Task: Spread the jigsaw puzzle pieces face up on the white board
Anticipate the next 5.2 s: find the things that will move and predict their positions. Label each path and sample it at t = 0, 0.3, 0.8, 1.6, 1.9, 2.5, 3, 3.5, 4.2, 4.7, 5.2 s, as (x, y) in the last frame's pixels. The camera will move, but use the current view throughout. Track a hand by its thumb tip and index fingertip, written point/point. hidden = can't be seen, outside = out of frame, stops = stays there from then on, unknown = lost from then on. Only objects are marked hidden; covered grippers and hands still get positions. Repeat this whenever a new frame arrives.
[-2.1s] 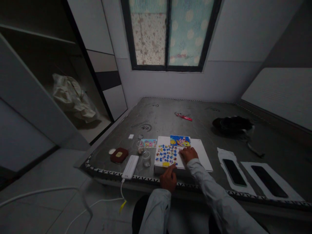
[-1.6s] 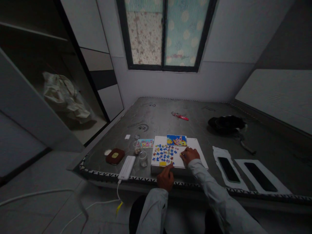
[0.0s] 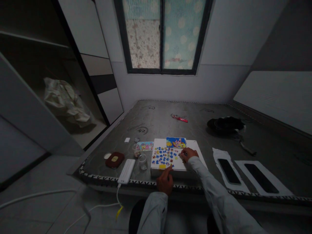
small yellow patterned jigsaw piece: (180, 155) (175, 162) (175, 162) (175, 162) (175, 162) (175, 162) (175, 162) (175, 162) (175, 162) hidden hidden
right hand: (181, 155)/(182, 155) (177, 160)/(178, 161) (178, 161)/(177, 160) (186, 162)/(186, 160) (184, 160)/(185, 160) (185, 162)/(186, 162) (189, 162)/(188, 160) (185, 154)/(186, 155) (179, 153)/(177, 151) (187, 152)/(187, 150) (190, 154)/(189, 153)

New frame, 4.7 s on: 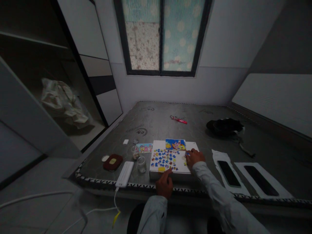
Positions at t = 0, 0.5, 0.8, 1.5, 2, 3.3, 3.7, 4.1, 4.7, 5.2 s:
small blue jigsaw piece: hidden (188, 155) (190, 155) (188, 154) (178, 153) stops
right hand: (186, 154)/(186, 152) (190, 156)/(188, 155) (190, 156)/(190, 154) (189, 154)/(189, 154) (178, 154)/(179, 155) (180, 164)/(179, 160) (183, 160)/(182, 157) (184, 159)/(184, 158) (184, 157)/(183, 156) (182, 159)/(182, 159)

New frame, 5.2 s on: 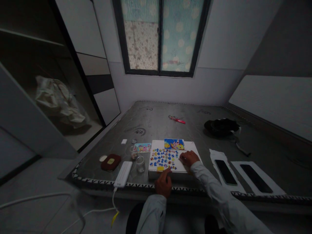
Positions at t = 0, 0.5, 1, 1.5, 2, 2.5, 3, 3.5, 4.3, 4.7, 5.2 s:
right hand: (181, 158)/(181, 159) (183, 163)/(181, 161) (185, 163)/(184, 162) (182, 168)/(178, 168) (185, 166)/(182, 164) (189, 164)/(188, 162) (184, 169)/(182, 170) (179, 171)/(178, 170) (184, 156)/(183, 156) (187, 157)/(185, 154) (187, 157)/(184, 155)

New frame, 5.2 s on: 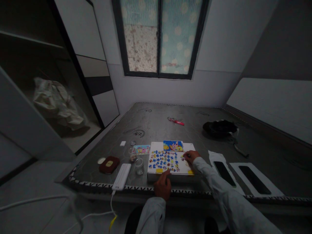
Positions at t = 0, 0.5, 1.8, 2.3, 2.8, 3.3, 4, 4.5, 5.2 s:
right hand: (186, 159)/(183, 156) (181, 153)/(181, 151) (183, 162)/(179, 159) (185, 164)/(183, 163) (188, 164)/(185, 162) (187, 162)/(187, 161) (185, 166)/(185, 167) (189, 159)/(187, 156) (194, 159)/(189, 157)

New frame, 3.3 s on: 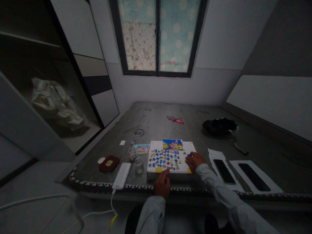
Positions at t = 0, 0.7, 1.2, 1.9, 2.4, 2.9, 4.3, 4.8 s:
right hand: (187, 160)/(186, 160) (184, 165)/(184, 166) (189, 158)/(187, 154) (193, 157)/(188, 155) (192, 159)/(186, 155) (187, 156)/(187, 155) (194, 155)/(193, 153) (191, 154)/(190, 154)

